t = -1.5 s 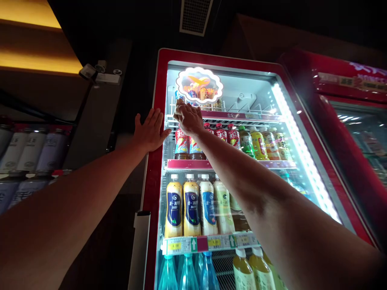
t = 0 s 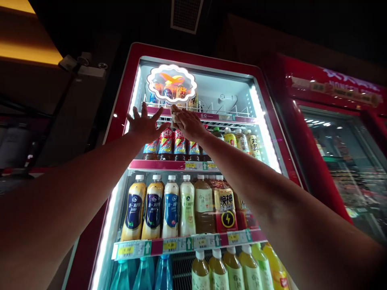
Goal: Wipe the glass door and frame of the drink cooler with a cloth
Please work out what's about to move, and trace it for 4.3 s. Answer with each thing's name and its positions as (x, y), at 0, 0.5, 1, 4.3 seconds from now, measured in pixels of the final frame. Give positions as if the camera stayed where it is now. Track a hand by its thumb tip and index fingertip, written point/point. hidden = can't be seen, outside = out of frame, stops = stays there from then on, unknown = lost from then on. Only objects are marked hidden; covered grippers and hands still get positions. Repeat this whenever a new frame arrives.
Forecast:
small beige cloth: (175, 114) (187, 113) (201, 114) (259, 124)
left hand: (168, 123)/(159, 108) (183, 121)/(163, 108) (185, 128)/(174, 112) (234, 134)/(223, 118)
right hand: (175, 122)/(171, 114) (186, 120)/(182, 114) (200, 120)/(195, 113) (258, 127)/(253, 120)

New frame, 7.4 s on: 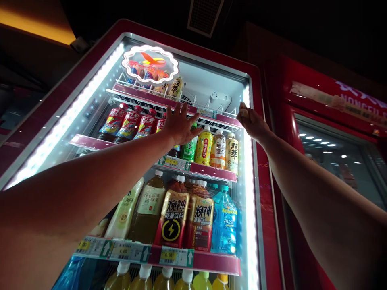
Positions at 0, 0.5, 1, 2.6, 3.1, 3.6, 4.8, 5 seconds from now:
small beige cloth: (243, 113) (234, 108) (226, 104) (184, 93) (176, 92) (169, 90) (141, 87) (142, 85)
left hand: (203, 129)/(199, 114) (196, 129)/(194, 111) (183, 117)/(186, 110) (144, 102)/(149, 93) (141, 105)/(144, 92) (141, 103)/(134, 87) (120, 104)/(114, 83) (116, 103)/(114, 83)

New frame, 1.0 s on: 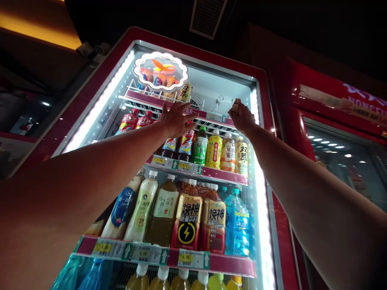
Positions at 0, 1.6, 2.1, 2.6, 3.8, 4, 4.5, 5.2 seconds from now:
small beige cloth: (235, 108) (195, 99) (187, 97) (180, 96) (154, 94) (155, 92) (145, 90) (133, 86)
left hand: (196, 123)/(197, 115) (158, 109)/(162, 99) (155, 112)/(157, 98) (155, 110)/(147, 94) (135, 111)/(128, 90) (132, 110)/(128, 90) (129, 110)/(125, 90) (117, 104)/(116, 89)
right hand: (232, 112)/(234, 100) (194, 105)/(192, 95) unknown

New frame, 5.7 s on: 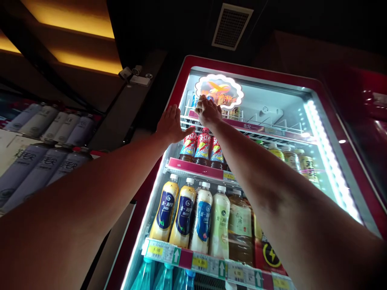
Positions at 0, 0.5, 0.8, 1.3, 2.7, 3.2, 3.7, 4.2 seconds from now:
small beige cloth: (200, 106) (192, 103) (188, 101) (180, 99) (219, 105) (236, 108) (255, 110) (267, 110)
left hand: (195, 127)/(178, 108) (193, 129)/(177, 110) (192, 128)/(178, 111) (182, 126)/(176, 116) (181, 125)/(185, 115) (201, 123)/(193, 111) (233, 135)/(226, 119) (230, 135)/(223, 121)
right hand: (198, 109)/(197, 104) (191, 108)/(192, 99) (186, 105)/(187, 94) (176, 104)/(178, 93) (219, 109)/(215, 106) (234, 114)/(230, 112) (253, 116)/(250, 107) (267, 116)/(269, 102)

